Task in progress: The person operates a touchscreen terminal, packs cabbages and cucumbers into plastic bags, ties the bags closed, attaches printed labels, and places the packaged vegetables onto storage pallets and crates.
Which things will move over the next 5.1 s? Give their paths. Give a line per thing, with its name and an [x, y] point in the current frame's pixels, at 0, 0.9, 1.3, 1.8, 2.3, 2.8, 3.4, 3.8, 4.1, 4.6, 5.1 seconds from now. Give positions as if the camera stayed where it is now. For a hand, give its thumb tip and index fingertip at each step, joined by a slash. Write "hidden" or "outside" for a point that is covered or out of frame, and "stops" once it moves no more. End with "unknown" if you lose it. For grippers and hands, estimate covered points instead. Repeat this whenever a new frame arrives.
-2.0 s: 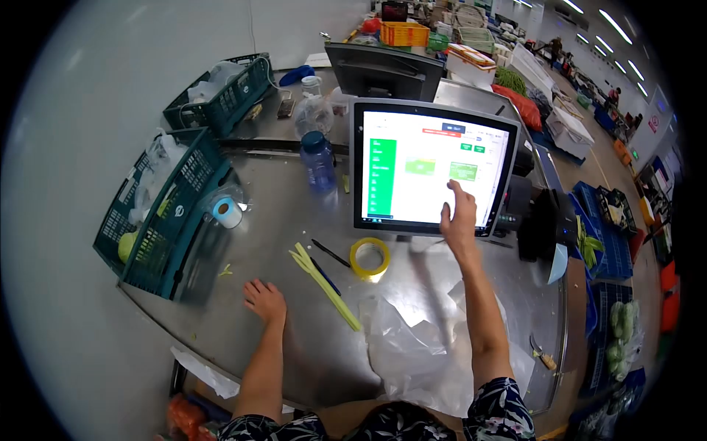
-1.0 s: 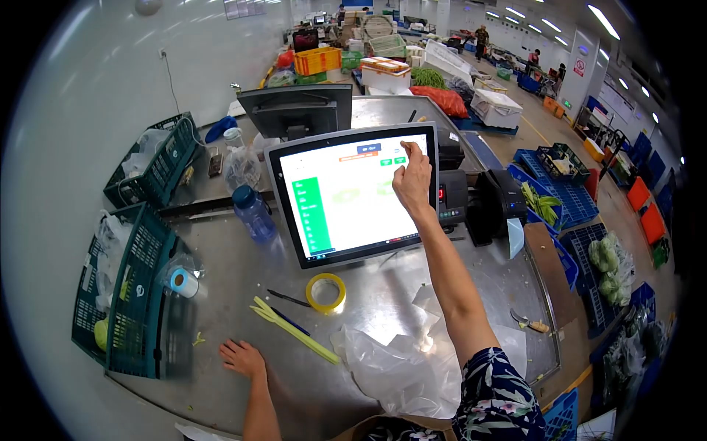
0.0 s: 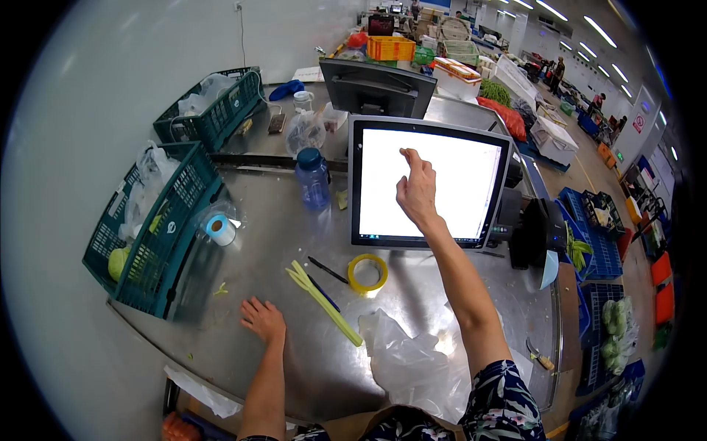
right hand: [406, 180]/[404, 153] [407, 194]/[405, 165] [394, 179]/[392, 149] [404, 191]/[402, 164] [401, 198]/[399, 172] [401, 184]/[396, 159] [408, 228]/[407, 205] [403, 209]/[401, 183] [394, 184]/[392, 157] [376, 267]/[369, 252] [387, 339]/[390, 320]

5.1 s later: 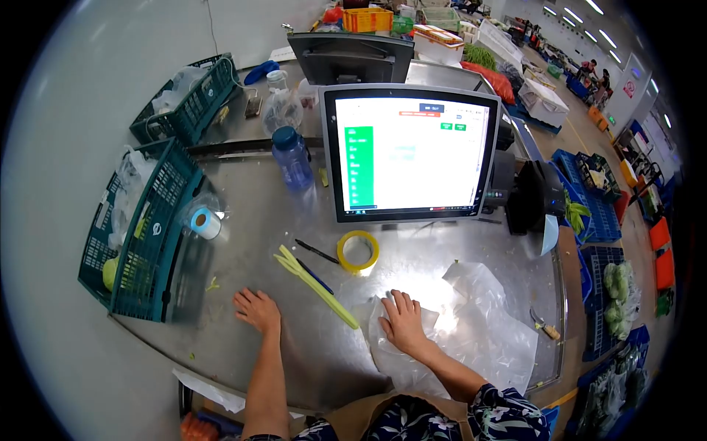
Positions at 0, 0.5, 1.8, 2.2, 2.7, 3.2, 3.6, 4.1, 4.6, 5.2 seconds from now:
empty translucent plastic bag: [407, 346] [407, 346] [535, 359] [504, 412] outside outside outside outside [597, 421] [620, 365]
left hand: [258, 293]/[244, 290] [258, 293]/[244, 290] [339, 325]/[344, 315] [456, 381]/[458, 381] [526, 427]/[522, 422] outside outside [575, 421]/[577, 420] [611, 398]/[609, 398] [630, 330]/[626, 333]
right hand: [384, 320]/[385, 300] [382, 322]/[387, 305] [607, 378]/[613, 362] outside outside outside outside outside outside [630, 383]/[628, 384]

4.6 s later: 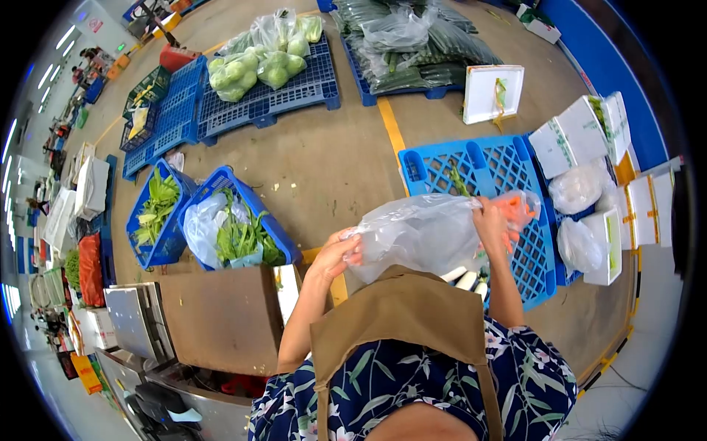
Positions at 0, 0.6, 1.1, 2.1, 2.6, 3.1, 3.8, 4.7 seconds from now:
empty translucent plastic bag: [418, 234] [321, 114] [304, 72] [334, 109] [361, 182] [401, 215] [365, 265] [331, 209]
plastic bag of cucumbers: [398, 30] [398, 30] [392, 35] outside [202, 78] [157, 302] [183, 322] [177, 293]
left hand: [358, 235]/[360, 237] [249, 124]/[254, 134] [275, 79]/[276, 83] [345, 121]/[357, 131] [385, 210]/[394, 202] [418, 201]/[417, 190] [363, 275]/[369, 277] [336, 221]/[339, 223]
right hand: [475, 206]/[475, 200] [363, 57]/[369, 51] [397, 14]/[416, 20] outside outside/[123, 37] [71, 256]/[81, 276] [140, 294]/[140, 296] [282, 126]/[278, 126]

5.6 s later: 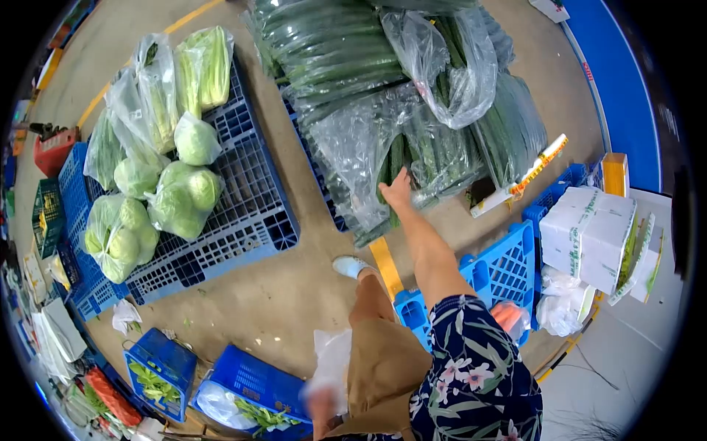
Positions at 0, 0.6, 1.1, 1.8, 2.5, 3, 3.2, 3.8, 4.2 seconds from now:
empty translucent plastic bag: [331, 362] [310, 337] [310, 362] outside outside outside outside outside outside
pair of dark green cucumbers: [392, 168] [407, 165] [390, 275] outside hidden outside outside outside outside
left hand: [332, 393]/[330, 391] [330, 382]/[336, 383] [337, 397]/[340, 395] outside outside outside outside outside outside
right hand: [382, 185]/[406, 168] [397, 192]/[416, 156] [398, 313]/[387, 274] outside outside outside outside outside outside

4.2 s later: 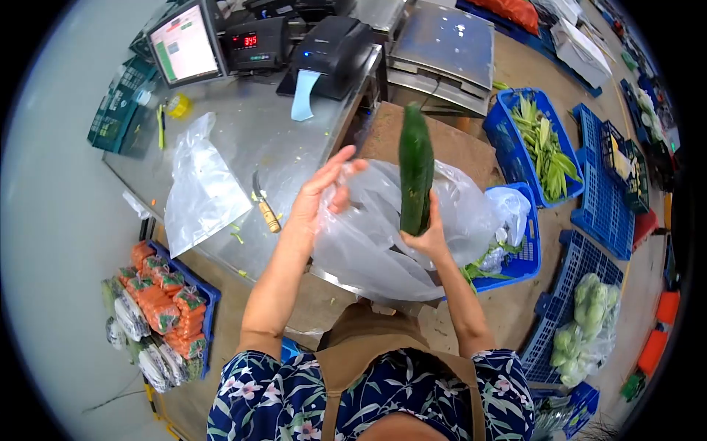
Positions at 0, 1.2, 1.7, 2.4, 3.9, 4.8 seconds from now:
empty translucent plastic bag: [365, 251] [372, 297] [373, 305] [383, 370] [152, 252] [159, 185]
plastic bag of cucumbers: [442, 215] [444, 224] [434, 222] [442, 236] stops
pair of dark green cucumbers: [415, 171] [472, 229] [472, 229] [472, 229] hidden hidden
left hand: [333, 162]/[342, 142] [363, 246]/[366, 227] [356, 263]/[344, 229] [428, 411]/[440, 387] [129, 277]/[127, 274] [134, 186]/[137, 179]
right hand: [402, 232]/[429, 188] [488, 275]/[486, 266] [471, 264]/[463, 256] [409, 398]/[409, 376] [154, 106]/[150, 95] [153, 86]/[151, 78]

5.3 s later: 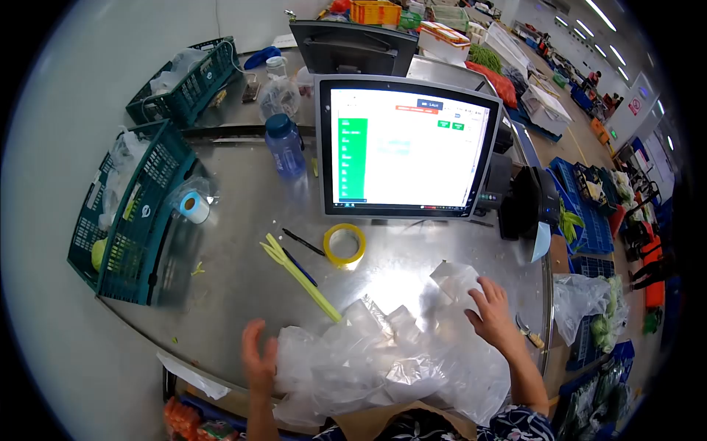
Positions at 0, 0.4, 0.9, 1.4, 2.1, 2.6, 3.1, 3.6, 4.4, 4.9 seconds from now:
empty translucent plastic bag: [348, 366] [370, 354] stops
left hand: [273, 343]/[262, 325] [334, 344]/[327, 325] [361, 354]/[360, 347] stops
right hand: [468, 313]/[472, 293] [453, 355]/[477, 327] [446, 354]/[459, 338] stops

